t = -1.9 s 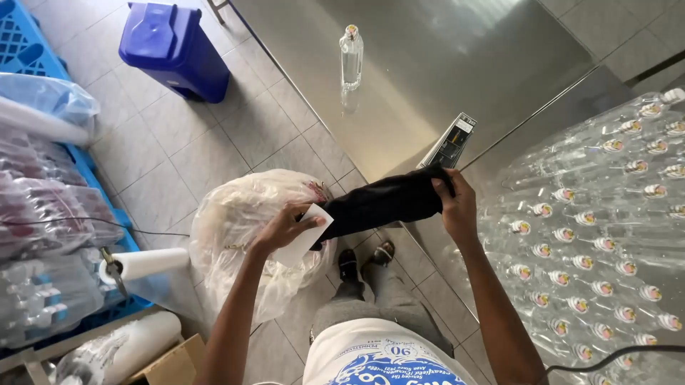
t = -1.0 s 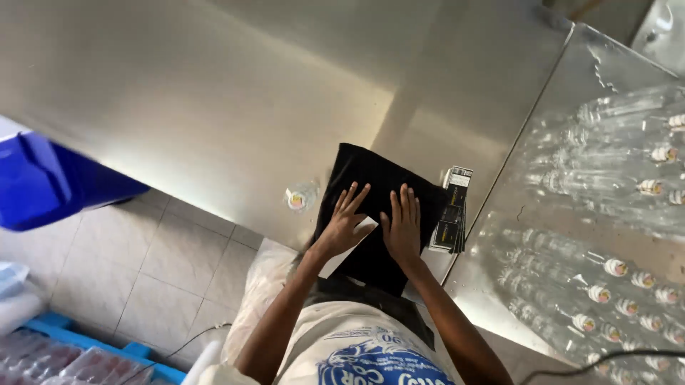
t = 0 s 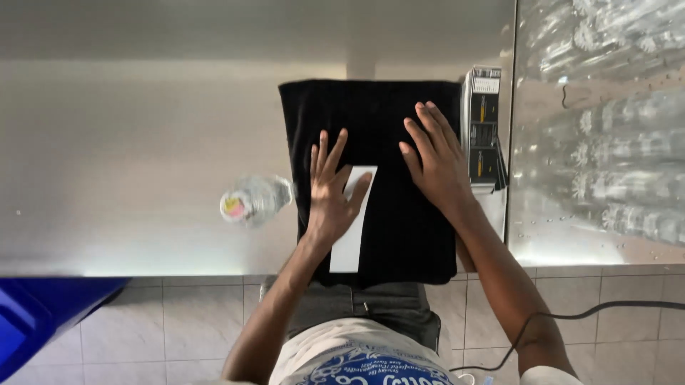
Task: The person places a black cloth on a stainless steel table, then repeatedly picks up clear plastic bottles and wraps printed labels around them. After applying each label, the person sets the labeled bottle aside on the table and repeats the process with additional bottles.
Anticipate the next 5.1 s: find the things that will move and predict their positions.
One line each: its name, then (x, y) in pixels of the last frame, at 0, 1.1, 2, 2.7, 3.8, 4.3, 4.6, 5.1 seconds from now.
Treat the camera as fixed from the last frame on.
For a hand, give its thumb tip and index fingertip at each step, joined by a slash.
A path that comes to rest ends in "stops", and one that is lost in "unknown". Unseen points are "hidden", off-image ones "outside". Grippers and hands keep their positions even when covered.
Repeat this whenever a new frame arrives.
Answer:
black cloth: (375, 176) (376, 207) (376, 207) (376, 207) (369, 208) (373, 202) (369, 203) (367, 224)
clear plastic bottle: (257, 199) (257, 199) (257, 199) (383, 221) stops
black printed label with white back: (352, 219) (347, 223) (307, 377) (316, 303) (306, 300) (295, 295) (292, 301) (333, 312)
left hand: (373, 173)/(359, 170) (363, 183)/(357, 176) (323, 355)/(334, 345) (328, 303)/(318, 298) (316, 277)/(315, 233) (300, 299)/(301, 282) (299, 308)/(302, 284) (303, 294)/(317, 287)
right hand: (401, 144)/(406, 119) (517, 280)/(504, 249) (324, 264)/(330, 196) (366, 219)/(409, 169) (396, 289)/(421, 250) (404, 285)/(421, 242) (406, 292)/(412, 257) (416, 319)/(407, 309)

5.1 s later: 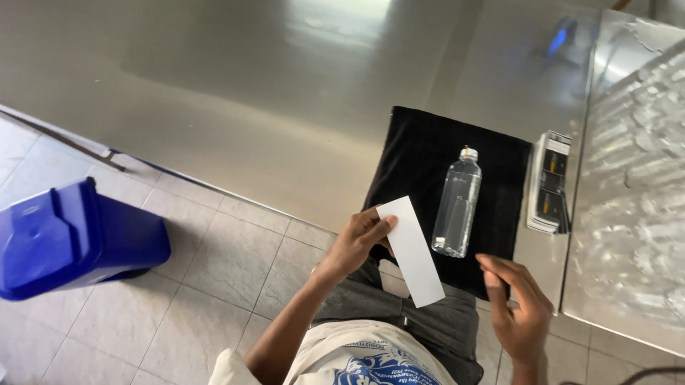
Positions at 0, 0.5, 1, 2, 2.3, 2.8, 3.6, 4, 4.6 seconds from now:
black printed label with white back: (411, 251) (465, 275) (506, 316) (518, 312) (533, 362) (511, 319) (493, 306) (482, 278) (597, 238)
white backing paper strip: hidden hidden hidden hidden hidden hidden hidden (405, 244) (322, 153)
left hand: (395, 220)/(399, 232) (461, 270)/(462, 261) (502, 302)/(504, 292) (510, 286)/(503, 268) (536, 349)/(547, 315) (450, 270)/(465, 272) (474, 287)/(488, 295) (383, 227)/(395, 222) (275, 143)/(275, 132)
right hand: (490, 272)/(482, 261) (473, 277)/(482, 254) (509, 313)/(509, 294) (536, 354)/(529, 356) outside/(565, 367) (576, 378)/(566, 365) (503, 319)/(497, 309) (519, 304)/(512, 294) (632, 257)/(623, 238)

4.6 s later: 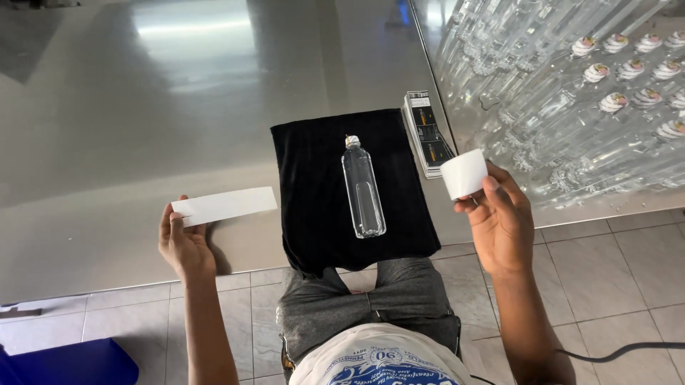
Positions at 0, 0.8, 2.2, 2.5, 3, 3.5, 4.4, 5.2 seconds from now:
black printed label with white back: (463, 174) (378, 192) (374, 223) (371, 206) (372, 206) stops
left hand: (173, 216)/(169, 206) (359, 207)/(345, 177) (336, 221)/(343, 226) (341, 203)/(346, 212) (341, 201)/(325, 192) (338, 202)/(324, 194) (338, 207)/(324, 197) (337, 210)/(321, 195)
right hand: (490, 178)/(481, 165) (403, 189)/(389, 150) (404, 218)/(400, 221) (401, 195)/(399, 210) (404, 195)/(398, 205) (411, 208)/(408, 214) (409, 204)/(404, 211) (393, 202)/(390, 213)

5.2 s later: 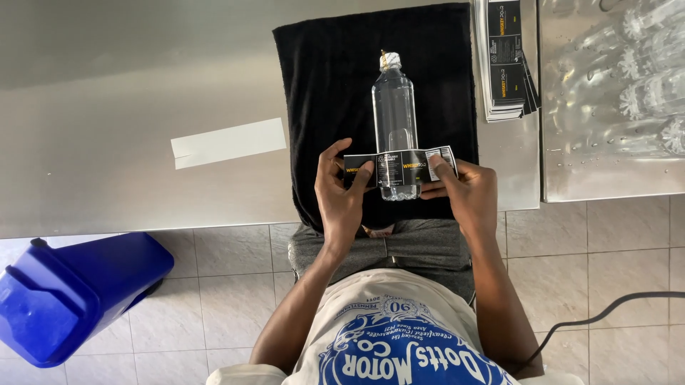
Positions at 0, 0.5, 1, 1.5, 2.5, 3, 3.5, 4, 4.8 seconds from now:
clear plastic bottle: (395, 128) (395, 128) (399, 123) (381, 142) (397, 174) (423, 87) (420, 94) (414, 87) (356, 143)
black printed label with white back: (400, 168) (400, 165) (406, 167) (407, 196) (420, 230) (421, 151) (420, 153) (416, 150) (408, 187)
left hand: (359, 165)/(339, 142) (368, 163)/(348, 139) (347, 168)/(349, 144) (321, 180)/(336, 138) (408, 218)/(373, 112) (386, 156)/(389, 168) (377, 160)/(378, 174) (368, 153)/(370, 170) (357, 138)/(317, 76)
right hand: (434, 160)/(427, 171) (419, 187)/(461, 156) (421, 191)/(462, 148) (422, 227)/(453, 158) (443, 229)/(423, 172) (446, 163)/(436, 153) (445, 163)/(437, 157) (440, 158)/(430, 142) (401, 204)/(432, 139)

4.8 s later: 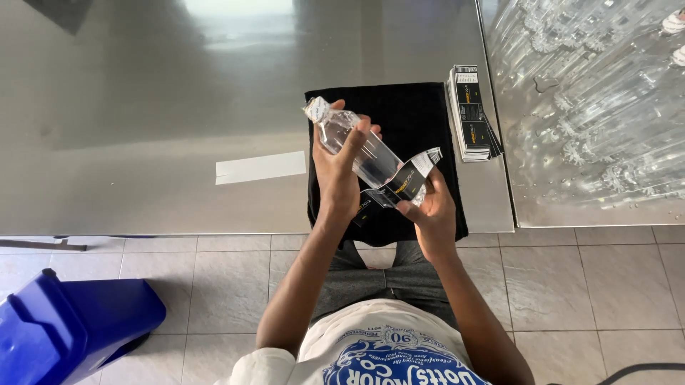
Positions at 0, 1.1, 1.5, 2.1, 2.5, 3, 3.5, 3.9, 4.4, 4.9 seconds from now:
clear plastic bottle: (364, 153) (412, 169) (428, 182) (380, 261) (381, 263) (411, 237) (356, 170) (195, 161) (107, 90) (83, 59)
black printed label with white back: (401, 184) (398, 172) (396, 168) (387, 220) (384, 229) (384, 233) (385, 201) (259, 174) (155, 115) (133, 97)
white backing paper strip: (260, 167) (260, 167) (260, 167) (260, 167) (260, 167) (260, 167) (260, 167) (260, 167) (242, 168) (252, 185)
left hand: (366, 128)/(341, 105) (459, 184)/(435, 123) (414, 207)/(406, 182) (386, 230)/(382, 212) (390, 229)/(382, 218) (397, 245)/(372, 209) (383, 193)/(375, 163) (269, 156)/(231, 135) (154, 96)/(115, 81) (123, 66)/(79, 65)
right hand: (396, 202)/(420, 160) (402, 199)/(426, 149) (427, 190)/(475, 161) (380, 275)/(407, 262) (407, 266)/(406, 260) (429, 282)/(452, 211) (379, 142)/(390, 132) (325, 187)/(324, 168) (274, 174)/(263, 160) (280, 169)/(261, 145)

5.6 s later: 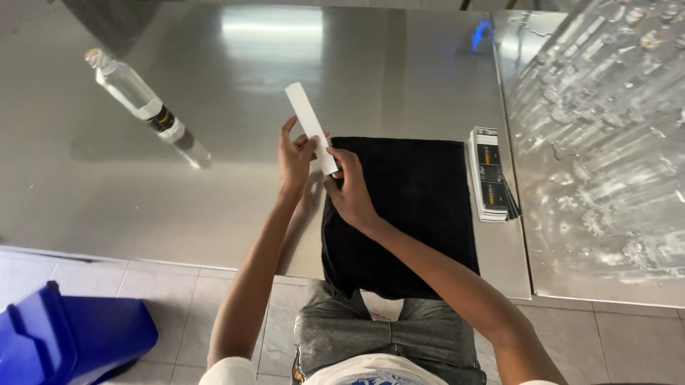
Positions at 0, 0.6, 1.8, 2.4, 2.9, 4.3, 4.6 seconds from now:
white backing paper strip: (311, 128) (464, 123) (552, 229) stops
clear plastic bottle: hidden hidden hidden (641, 216) (433, 206) (426, 210) (426, 210)
black printed label with white back: hidden hidden (491, 174) (456, 197) (385, 250) (426, 273) (391, 253)
left hand: (315, 138)/(293, 117) (470, 128)/(467, 121) (485, 212)/(496, 208) (414, 184)/(411, 172) (361, 231)/(358, 215) (412, 261)/(414, 248) (360, 240)/(360, 223)
right hand: (328, 178)/(328, 148) (472, 211)/(513, 189) (646, 216)/outside (611, 196)/(680, 213) (412, 207)/(462, 181) (439, 254)/(433, 245) (437, 277)/(437, 286)

